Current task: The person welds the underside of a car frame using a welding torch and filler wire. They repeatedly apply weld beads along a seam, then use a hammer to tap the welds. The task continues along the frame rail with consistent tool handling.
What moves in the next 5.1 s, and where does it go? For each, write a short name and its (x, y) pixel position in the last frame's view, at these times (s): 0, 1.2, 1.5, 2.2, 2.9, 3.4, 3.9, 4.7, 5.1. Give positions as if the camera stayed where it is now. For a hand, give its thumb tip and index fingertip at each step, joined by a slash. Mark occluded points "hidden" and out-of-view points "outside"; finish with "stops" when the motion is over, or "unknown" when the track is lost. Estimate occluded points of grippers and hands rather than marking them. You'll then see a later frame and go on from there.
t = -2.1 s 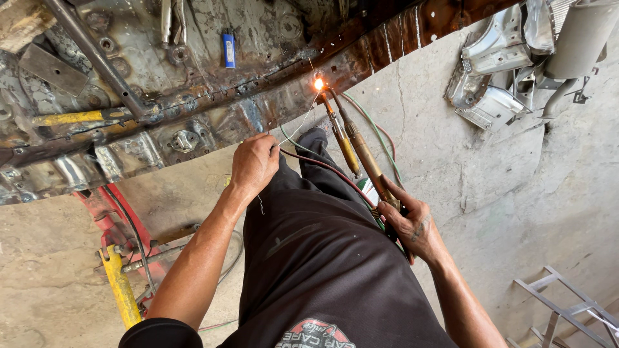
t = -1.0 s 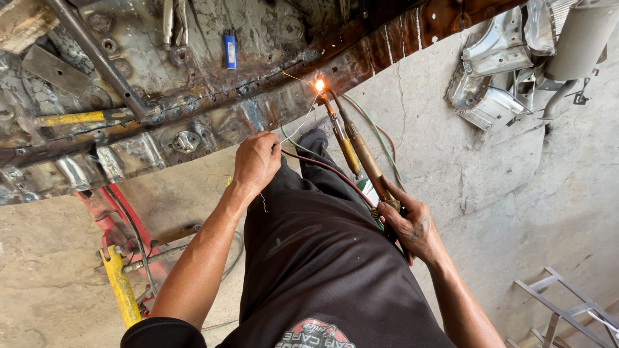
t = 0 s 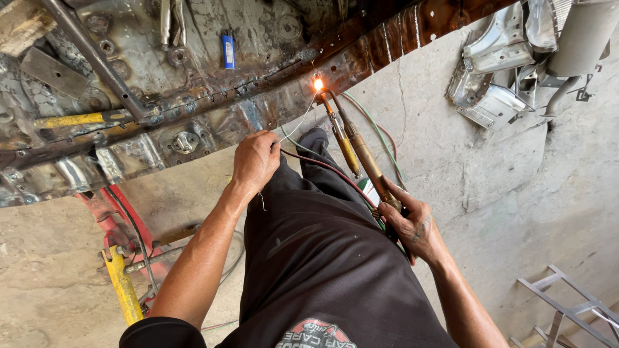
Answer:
brass gas welding torch: (368, 162) (362, 165) (362, 165) (364, 165) (365, 166) (365, 165) (375, 163) (402, 178) (400, 158)
thin filler wire: (292, 131) (289, 127) (289, 127) (289, 127) (290, 127) (290, 125) (265, 101) (203, 28) (204, 20)
left hand: (279, 145)/(278, 142) (259, 145)/(258, 144) (260, 146)/(259, 145) (262, 146)/(260, 145) (263, 145)/(262, 144) (264, 145)/(263, 145) (239, 132)/(240, 128) (183, 48)/(182, 39) (226, 106)/(223, 96)
right hand: (380, 206)/(386, 179) (375, 208)/(377, 178) (374, 205)/(376, 177) (377, 207)/(379, 179) (376, 205)/(380, 178) (376, 205)/(380, 179) (386, 212)/(391, 181) (401, 252)/(419, 214) (402, 236)/(417, 200)

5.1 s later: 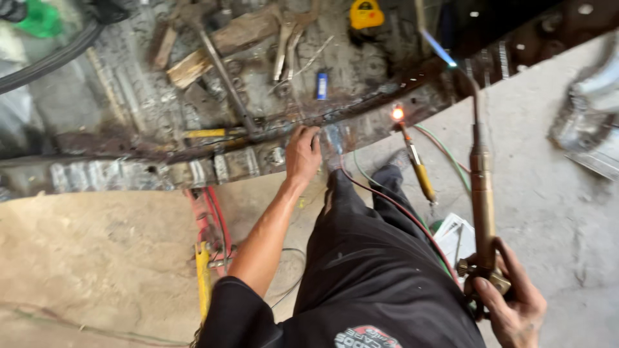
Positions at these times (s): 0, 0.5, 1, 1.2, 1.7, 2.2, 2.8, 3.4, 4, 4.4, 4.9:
brass gas welding torch: (483, 193) (479, 209) (453, 216) (449, 216) (475, 245) (498, 247) (502, 245) (506, 244) (506, 238) (520, 257) (516, 283)
small yellow-handled hammer: (206, 132) (217, 135) (179, 171) (254, 171) (346, 120) (345, 102) (360, 113) (358, 104) (368, 110) (363, 85) (363, 102)
left hand: (312, 132)/(311, 123) (208, 123)/(189, 119) (184, 163)/(174, 155) (263, 178)/(245, 161) (331, 127)/(328, 134) (336, 115)/(330, 99) (345, 121)/(347, 103) (342, 117)/(343, 98) (355, 116)/(351, 107) (359, 85)/(351, 90) (359, 104)/(350, 111)
right hand: (480, 280)/(501, 242) (479, 297)/(498, 261) (454, 292)/(472, 255) (453, 293)/(469, 257) (470, 312)/(485, 283) (493, 312)/(507, 285) (493, 307)/(506, 281) (495, 305)/(509, 279) (497, 298)/(510, 273) (501, 317)/(518, 294) (491, 344)/(508, 325)

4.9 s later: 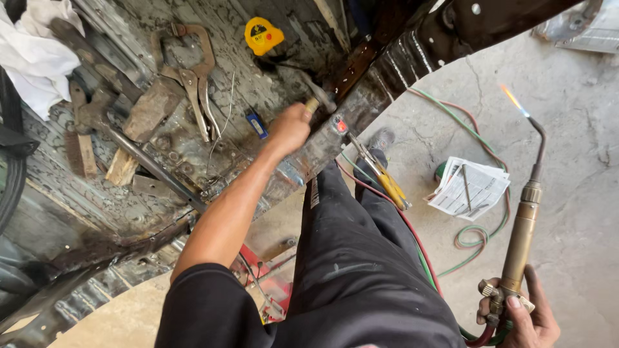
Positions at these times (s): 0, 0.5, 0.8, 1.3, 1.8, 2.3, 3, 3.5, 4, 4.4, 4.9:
brass gas welding torch: (523, 229) (518, 231) (502, 240) (468, 242) (388, 199) (384, 187) stops
small yellow-handled hammer: (309, 109) (307, 110) (307, 120) (307, 114) (281, 135) (286, 153) (288, 150) stops
left hand: (308, 106)/(304, 114) (310, 104)/(306, 108) (303, 133)/(298, 131) (304, 123)/(297, 119) (282, 143)/(278, 143) (288, 162)/(282, 154) stops
right hand: (512, 299)/(526, 271) (504, 302)/(520, 272) (485, 306)/(504, 275) (456, 309)/(472, 278) (404, 264)/(413, 229) (398, 244)/(404, 210) stops

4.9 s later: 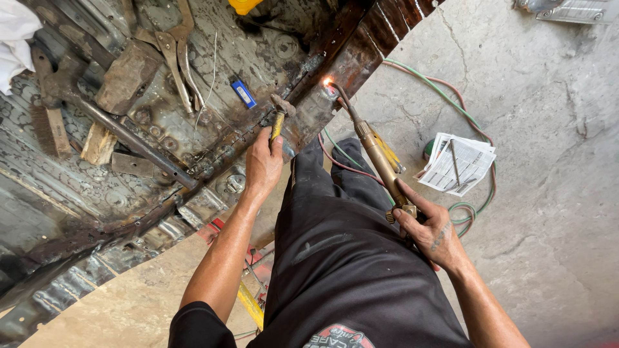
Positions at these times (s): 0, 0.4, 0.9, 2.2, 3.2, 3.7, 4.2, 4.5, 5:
small yellow-handled hammer: (278, 125) (277, 124) (278, 124) (279, 124) (280, 123) (280, 123) (282, 123) (283, 121) (288, 117)
left hand: (280, 137)/(273, 127) (279, 136)/(274, 127) (280, 136)/(273, 127) (280, 136)/(275, 128) (281, 137)/(274, 128) (281, 135)/(274, 126) (282, 135)/(276, 125) (282, 135)/(278, 122) (286, 128)/(283, 114)

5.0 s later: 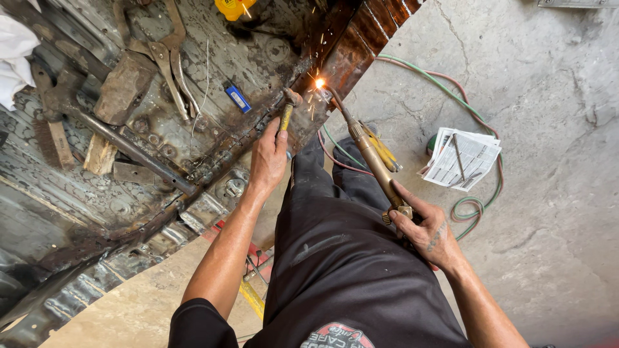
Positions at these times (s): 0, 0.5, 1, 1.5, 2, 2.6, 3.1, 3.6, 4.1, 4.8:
brass gas welding torch: (372, 159) (370, 160) (370, 165) (370, 170) (374, 164) (392, 175) (402, 179) (411, 184) (428, 190) (428, 184)
small yellow-handled hammer: (285, 119) (297, 107) (298, 98) (296, 102) (291, 95) (292, 91) (295, 89) (294, 87) (256, 83) (256, 85)
left hand: (284, 130)/(280, 117) (293, 117)/(290, 100) (291, 114)/(291, 92) (287, 112)/(290, 91) (284, 109)/(285, 89) (283, 110)/(285, 92) (287, 104)/(289, 90) (286, 101)/(287, 87) (258, 91)/(252, 70) (205, 108)/(199, 97)
right hand: (392, 216)/(395, 183) (389, 217)/(392, 185) (388, 222)/(389, 188) (388, 228)/(389, 192) (389, 230)/(395, 194) (412, 247)/(419, 210) (421, 256)/(429, 220) (426, 259)/(434, 224) (443, 269)/(453, 232) (453, 264)/(457, 225)

